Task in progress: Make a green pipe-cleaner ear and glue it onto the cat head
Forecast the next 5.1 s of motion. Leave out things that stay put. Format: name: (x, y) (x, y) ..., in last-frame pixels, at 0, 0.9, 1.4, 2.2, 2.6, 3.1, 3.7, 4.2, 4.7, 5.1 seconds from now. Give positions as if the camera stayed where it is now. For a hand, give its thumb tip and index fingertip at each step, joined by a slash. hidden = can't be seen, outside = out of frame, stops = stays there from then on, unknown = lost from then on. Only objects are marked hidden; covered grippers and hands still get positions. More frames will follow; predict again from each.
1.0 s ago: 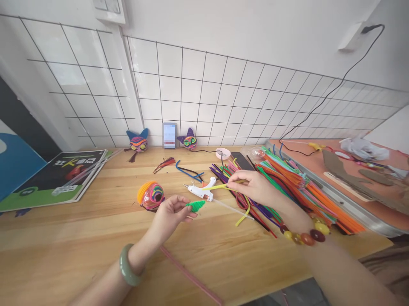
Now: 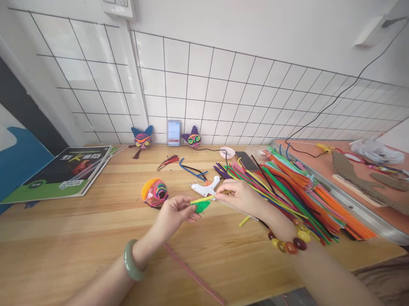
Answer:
green pipe-cleaner ear: (202, 207) (198, 203) (194, 199) (194, 200) (196, 204) (199, 211) (198, 212) (197, 204) (197, 201) (197, 200)
yellow pipe cleaner: (210, 198) (208, 196) (204, 193) (197, 193) (199, 197) (201, 204) (199, 204) (201, 196) (198, 193) (197, 191)
left hand: (199, 207)/(196, 202) (195, 199)/(195, 200) (192, 195)/(192, 196) (191, 197)/(192, 197) (194, 199)/(195, 202) (195, 204)/(198, 212) (197, 210)/(199, 213) (196, 204)/(197, 207) (196, 202)/(196, 202) (195, 201)/(196, 200)
right hand: (217, 196)/(216, 198) (215, 194)/(212, 197) (210, 195)/(207, 198) (203, 195)/(198, 196) (206, 197)/(203, 202) (208, 203)/(207, 208) (205, 203)/(204, 208) (208, 195)/(203, 201) (207, 194)/(201, 196) (206, 192)/(201, 194)

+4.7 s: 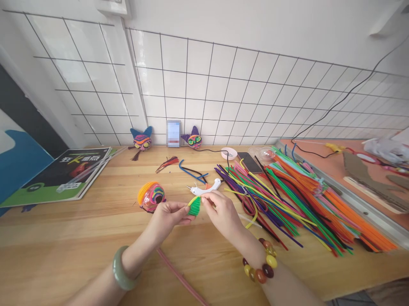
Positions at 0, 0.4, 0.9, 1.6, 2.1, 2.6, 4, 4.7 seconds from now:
yellow pipe cleaner: (196, 198) (196, 196) (209, 247) (200, 245) (199, 246) (198, 246) stops
right hand: (206, 199)/(200, 201) (205, 197)/(200, 199) (203, 196)/(200, 201) (201, 193)/(198, 198) stops

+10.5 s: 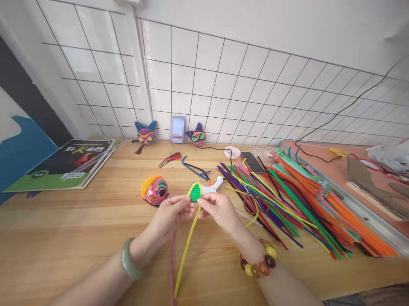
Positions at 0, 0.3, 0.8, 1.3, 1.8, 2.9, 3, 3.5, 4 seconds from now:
green pipe-cleaner ear: (196, 193) (196, 193) (196, 193) (194, 192) (185, 185) (200, 200) (199, 199) (190, 191) (187, 189)
yellow pipe cleaner: (190, 234) (189, 234) (190, 231) (190, 230) (217, 240) (210, 246) stops
white hot glue gun: (209, 189) (209, 189) (209, 189) (209, 189) (209, 189) (209, 189) (209, 189) (208, 192) (209, 197)
left hand: (191, 198)/(195, 202) (191, 197)/(195, 202) (194, 202)/(197, 197) (191, 198)/(193, 199) (183, 191)/(183, 190) (197, 204)/(199, 208) (198, 205)/(199, 206) (190, 197)/(186, 195) (187, 191)/(187, 190)
right hand: (198, 199)/(197, 205) (198, 199)/(197, 206) (199, 199)/(198, 205) (200, 198)/(198, 203) (208, 208)/(205, 211) (198, 204)/(198, 208) (199, 203)/(195, 203) (219, 193)/(209, 185) (217, 197)/(208, 187)

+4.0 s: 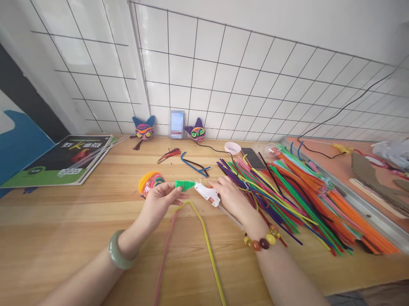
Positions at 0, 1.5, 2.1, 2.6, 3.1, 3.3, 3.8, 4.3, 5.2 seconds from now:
green pipe-cleaner ear: (185, 185) (182, 194) stops
right hand: (216, 194)/(207, 183) (211, 200)/(209, 204) (211, 199)/(208, 202) (211, 200)/(208, 202) (212, 199)/(210, 203) (212, 199)/(212, 204) (212, 199)/(211, 205) (212, 200)/(212, 206) (213, 199)/(214, 206)

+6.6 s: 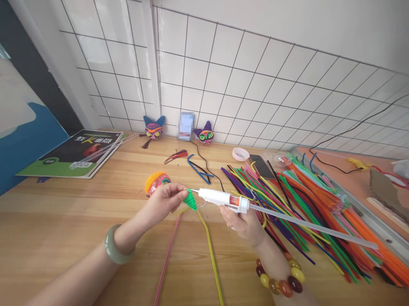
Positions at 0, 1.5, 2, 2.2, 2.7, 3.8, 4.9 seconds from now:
green pipe-cleaner ear: (190, 201) (191, 200) (191, 202) (191, 202) (191, 202) (181, 186) (187, 185)
yellow pipe cleaner: (211, 250) (211, 250) (211, 250) (211, 250) (211, 250) (211, 250) (221, 250)
left hand: (190, 192)/(189, 197) (189, 191)/(189, 195) (191, 193)/(190, 197) (191, 193)/(190, 198) (190, 193)/(190, 197) (177, 180)/(178, 184) (184, 187)/(181, 185)
right hand: (220, 208)/(221, 216) (222, 209)/(228, 220) (221, 209)/(223, 219) (221, 209)/(228, 220) (221, 209)/(228, 221) (222, 197)/(217, 193) (208, 205)/(202, 202)

